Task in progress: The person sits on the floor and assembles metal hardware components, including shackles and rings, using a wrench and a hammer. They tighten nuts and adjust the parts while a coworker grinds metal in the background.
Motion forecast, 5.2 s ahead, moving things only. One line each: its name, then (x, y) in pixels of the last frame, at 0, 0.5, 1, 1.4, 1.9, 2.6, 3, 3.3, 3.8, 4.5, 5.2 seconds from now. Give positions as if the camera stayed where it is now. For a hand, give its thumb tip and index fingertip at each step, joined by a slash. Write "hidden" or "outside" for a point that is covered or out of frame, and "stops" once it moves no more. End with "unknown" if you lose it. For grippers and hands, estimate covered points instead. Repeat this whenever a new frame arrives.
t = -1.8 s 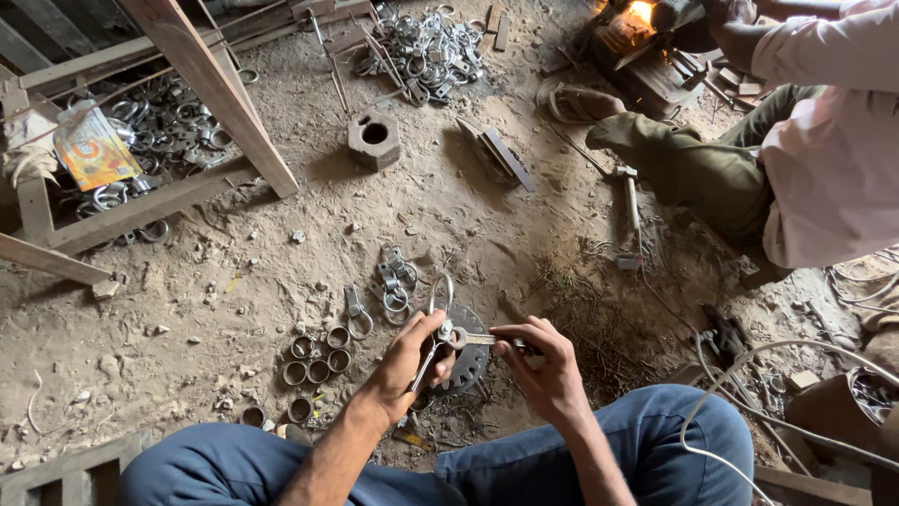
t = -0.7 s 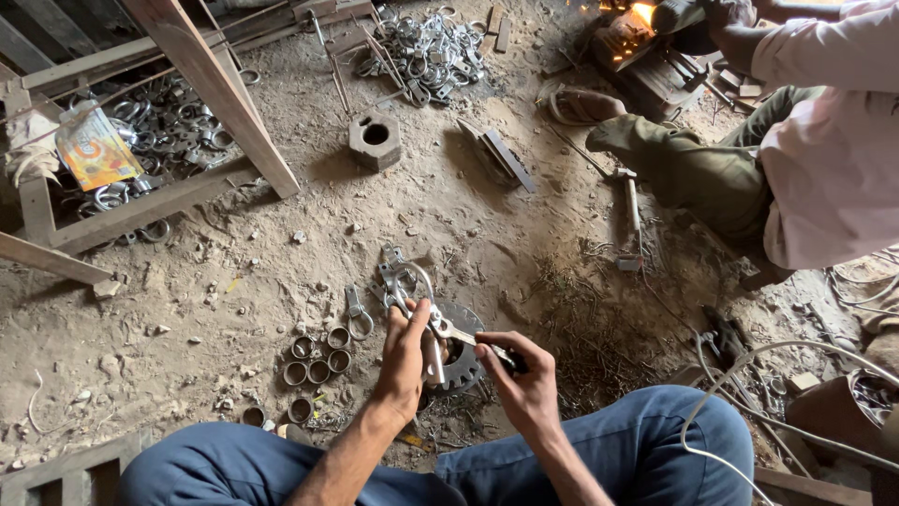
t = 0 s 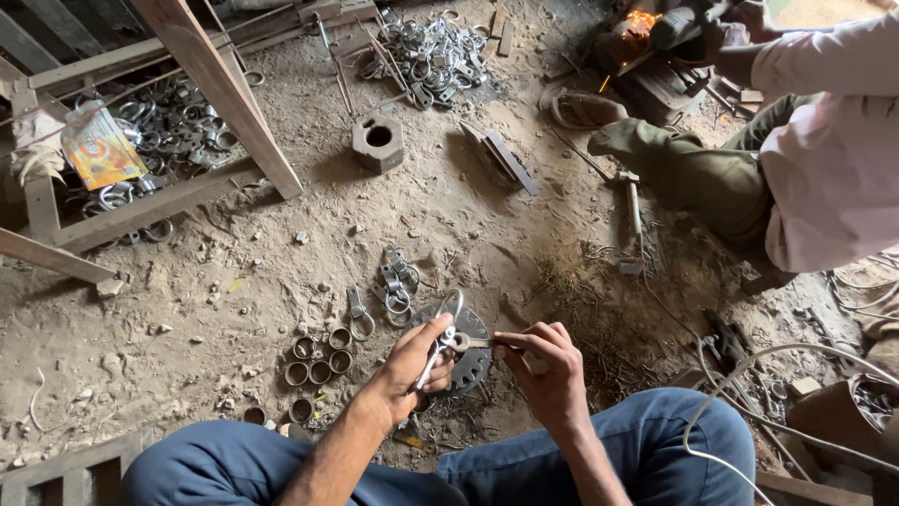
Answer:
steel ring with hinged bracket: (444, 339) (443, 337) (448, 336) (431, 328) (429, 314) (439, 322) (454, 327) (426, 320) (422, 336) (428, 349) (434, 352)
open-ended steel wrench: (493, 344) (494, 344) (489, 345) (460, 360) (453, 363) (460, 366) (475, 374) (467, 356) (475, 354) (453, 369) (456, 368)
left hand: (444, 317)/(452, 341) (450, 319)/(447, 340) (434, 312)/(445, 338) (408, 308)/(428, 324) (416, 317)/(423, 315) (449, 324)/(429, 315) (457, 332)/(443, 319) (429, 319)/(420, 315) (409, 312)/(420, 325) (420, 326)/(432, 353) (421, 334)/(435, 354)
right hand: (497, 350)/(499, 332) (496, 351)/(494, 332) (491, 352)/(488, 337) (463, 363)/(460, 354) (456, 372)/(440, 359) (468, 373)/(451, 400) (484, 374)/(446, 372) (475, 370)/(445, 380) (488, 362)/(483, 352) (458, 386)/(469, 386) (459, 381)/(470, 386)

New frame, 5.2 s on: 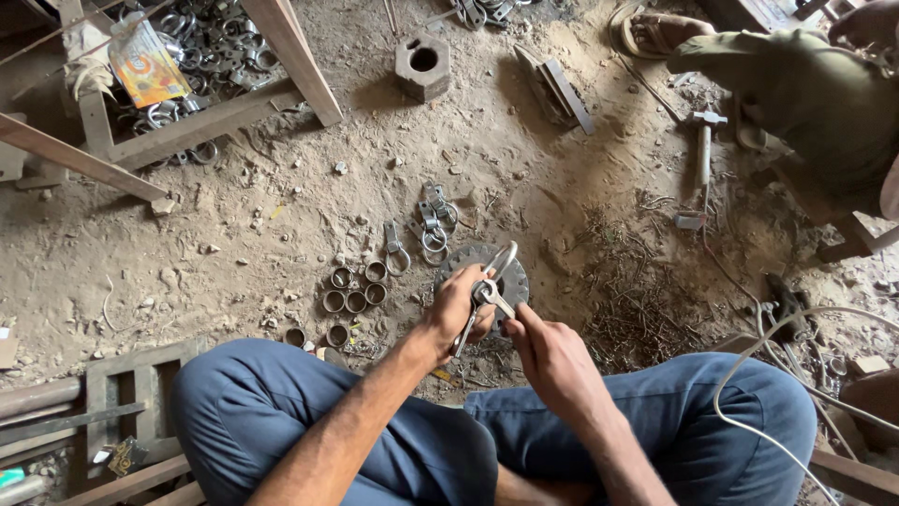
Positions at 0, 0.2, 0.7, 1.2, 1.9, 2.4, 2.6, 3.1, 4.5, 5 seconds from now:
steel ring with hinged bracket: (485, 291) (477, 288) (478, 290) (474, 282) (497, 263) (432, 240) (443, 242) (486, 232) (548, 302) (532, 337)
open-ended steel wrench: (508, 311) (510, 305) (505, 314) (495, 320) (497, 319) (525, 298) (519, 288) (502, 294) stops
left hand: (473, 271)/(486, 292) (473, 270)/(483, 294) (466, 269)/(478, 281) (448, 263)/(463, 272) (488, 264)/(481, 246) (418, 213)/(416, 225) (426, 221)/(426, 229) (486, 255)/(488, 223) (520, 294)/(528, 300) (493, 302)/(525, 332)
right hand: (509, 324)/(519, 330) (515, 320)/(526, 318) (505, 326)/(515, 332) (493, 332)/(492, 349) (517, 321)/(522, 366) (534, 318)/(532, 312) (531, 308)/(527, 279) (549, 282)/(563, 257) (598, 284)/(572, 296) (599, 311)/(582, 343)

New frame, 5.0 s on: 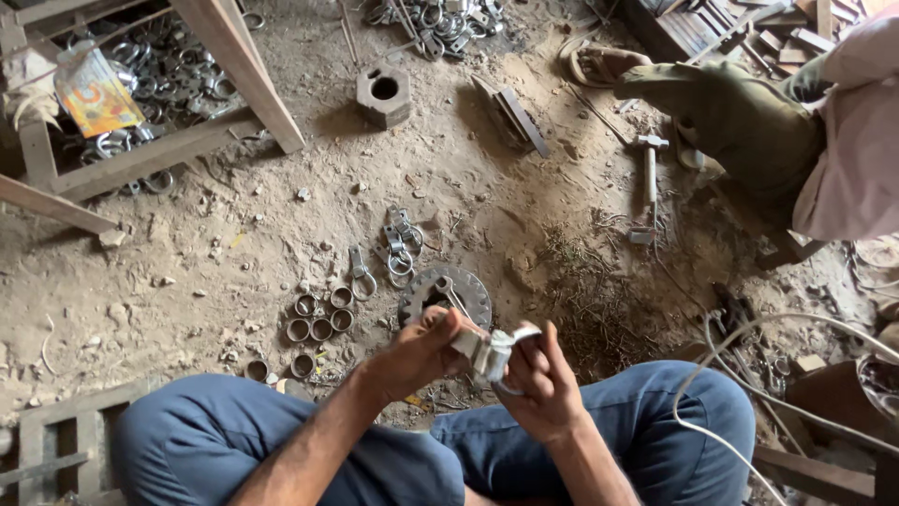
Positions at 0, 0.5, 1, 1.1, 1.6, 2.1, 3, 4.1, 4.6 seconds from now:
steel ring with hinged bracket: (493, 353) (500, 315) (487, 326) (485, 324) (422, 279) (426, 272) (474, 307) (427, 297) (441, 282)
open-ended steel wrench: (458, 304) (458, 304) (458, 304) (460, 308) (466, 327) (485, 302) (512, 337) (466, 328) (491, 332)
left hand: (453, 321)/(486, 349) (492, 319)/(492, 303) (455, 293)/(451, 273) (439, 288)/(469, 292) (415, 269)/(408, 255) (427, 269)/(426, 269) (475, 305)/(465, 307) (420, 283)/(430, 301) (441, 282)/(441, 291)
right hand: (554, 324)/(540, 356) (526, 304)/(527, 329) (501, 351)/(508, 357) (480, 352)/(493, 348) (466, 341)/(492, 305) (511, 320)/(502, 299) (535, 338)/(521, 332) (464, 356)/(456, 323) (512, 337)/(504, 312)

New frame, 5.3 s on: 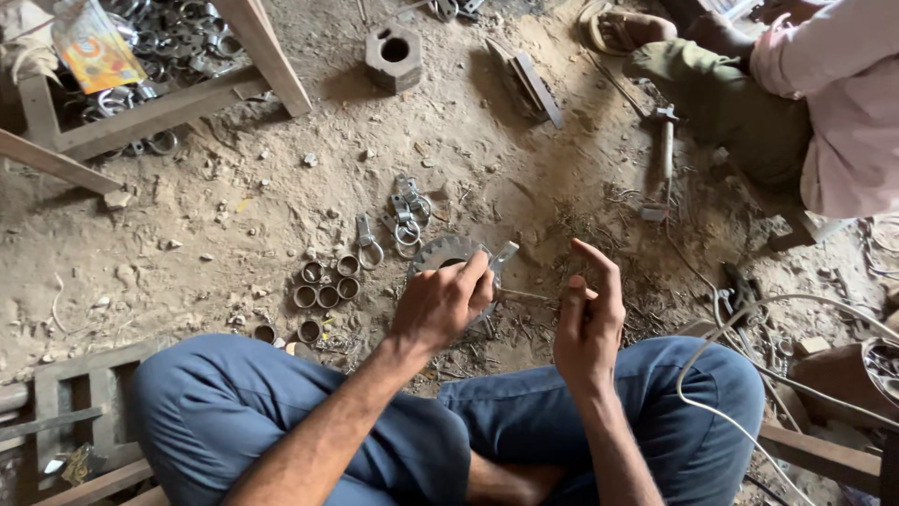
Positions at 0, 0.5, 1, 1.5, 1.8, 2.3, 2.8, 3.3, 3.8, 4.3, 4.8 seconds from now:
steel ring with hinged bracket: (494, 270) (488, 265) (453, 257) (471, 264) (454, 268) (502, 264) (450, 276) (457, 269) (492, 258) (513, 288) (506, 275)
open-ended steel wrench: (531, 297) (521, 299) (504, 295) (516, 302) (538, 291) (529, 296) (470, 280) (497, 296) (533, 292) (542, 300) (528, 301)
left hand: (485, 271)/(478, 274) (487, 259)/(476, 273) (444, 257)/(456, 278) (466, 263)/(464, 258) (438, 243)/(453, 260) (497, 274)/(490, 272) (435, 251)/(456, 266) (435, 249)/(454, 259) (483, 257)/(480, 259) (513, 293)/(493, 288) (501, 280)/(489, 280)
right hand: (576, 278)/(577, 244) (554, 295)/(550, 254) (489, 334)/(492, 277) (550, 300)/(545, 264) (577, 286)/(576, 253) (571, 280)/(560, 245) (485, 315)/(471, 278) (523, 310)/(512, 280) (590, 274)/(579, 246) (591, 287)/(570, 245) (575, 284)/(556, 247)

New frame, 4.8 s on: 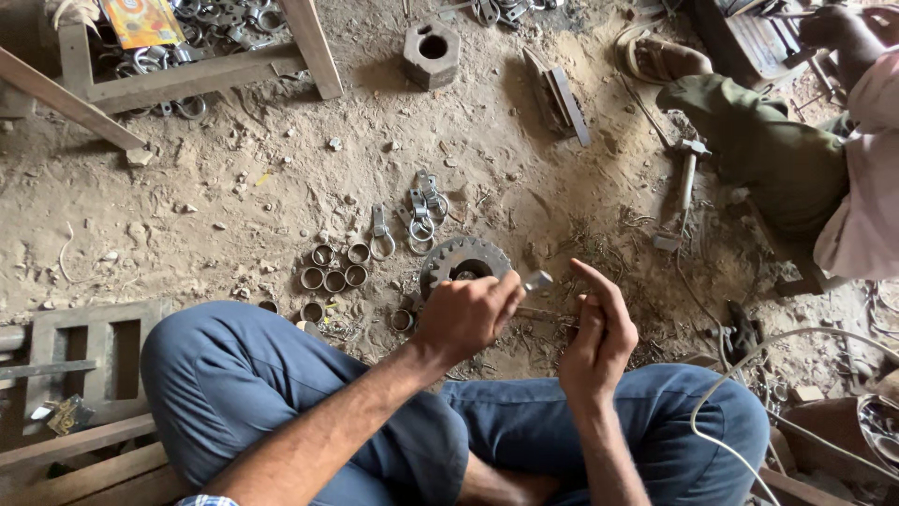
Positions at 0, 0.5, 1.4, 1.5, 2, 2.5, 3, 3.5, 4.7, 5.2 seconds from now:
steel ring with hinged bracket: (525, 287) (469, 278) (452, 235) (446, 221) (458, 230) (462, 237) (441, 229) (459, 213) (467, 217) (476, 230)
open-ended steel wrench: (546, 316) (487, 298) (550, 282) (548, 278) (525, 276) (538, 270) (534, 262) (554, 254) (539, 256) (546, 254)
left hand: (520, 291)/(507, 289) (455, 249)/(467, 283) (468, 231)/(461, 238) (453, 225)/(442, 217) (463, 227)/(454, 218) (462, 221)/(455, 223) (442, 212)/(451, 215) (473, 229)/(456, 217) (476, 229)/(459, 212) (488, 248)/(475, 217)
right hand: (597, 306)/(583, 266) (486, 338)/(476, 290) (586, 287)/(578, 262) (573, 283)/(569, 258) (542, 291)/(545, 262) (568, 285)/(566, 260) (544, 295)/(526, 290) (561, 287)/(548, 279) (549, 291)/(540, 280) (558, 290)/(549, 276)

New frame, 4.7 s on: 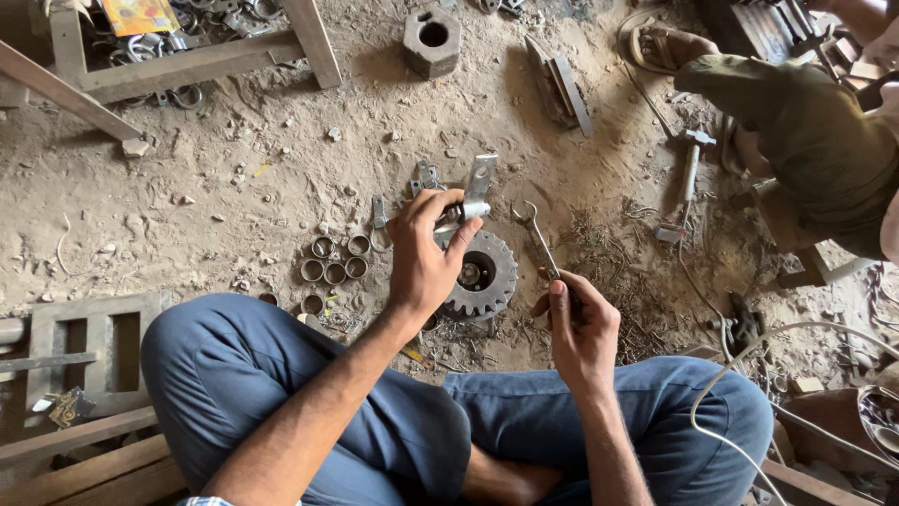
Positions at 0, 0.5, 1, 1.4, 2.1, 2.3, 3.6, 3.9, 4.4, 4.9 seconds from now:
steel ring with hinged bracket: (471, 209) (480, 223) (503, 249) (508, 247) (509, 254) (505, 248) (520, 272) (517, 275) (520, 269) (508, 260)
open-ended steel wrench: (544, 250) (552, 248) (550, 251) (563, 256) (554, 259) (557, 260) (549, 294) stops
left hand: (480, 222)/(463, 204) (492, 241)/(479, 209) (514, 269)/(496, 245) (517, 267)/(498, 249) (516, 275)/(505, 254) (508, 269)/(505, 242) (492, 270)/(517, 254) (499, 274)/(518, 252) (521, 293)/(529, 239) (514, 265)/(514, 259)
right hand: (553, 285)/(544, 274) (563, 285)/(553, 270) (557, 287)/(549, 272) (576, 281)/(559, 266) (558, 284)/(558, 272) (559, 286)/(559, 270) (532, 290)/(537, 275) (532, 286)/(535, 271) (543, 285)/(545, 271) (550, 278)/(550, 268)

